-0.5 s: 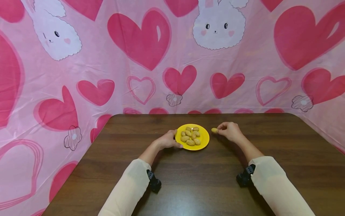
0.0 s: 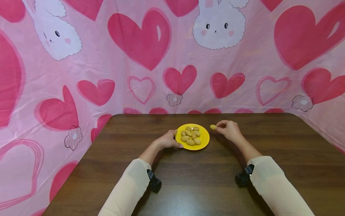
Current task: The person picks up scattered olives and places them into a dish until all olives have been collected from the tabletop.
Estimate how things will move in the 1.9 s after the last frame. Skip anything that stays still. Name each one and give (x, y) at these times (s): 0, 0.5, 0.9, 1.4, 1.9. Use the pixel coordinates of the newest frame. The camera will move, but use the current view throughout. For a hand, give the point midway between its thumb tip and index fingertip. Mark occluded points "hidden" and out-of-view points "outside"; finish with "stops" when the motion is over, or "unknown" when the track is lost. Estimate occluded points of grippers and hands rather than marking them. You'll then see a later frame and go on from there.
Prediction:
yellow-green olive: (213, 127) (210, 128) (206, 131) (202, 137) (201, 138)
right hand: (217, 128) (214, 130) (209, 132) (205, 137) (204, 138)

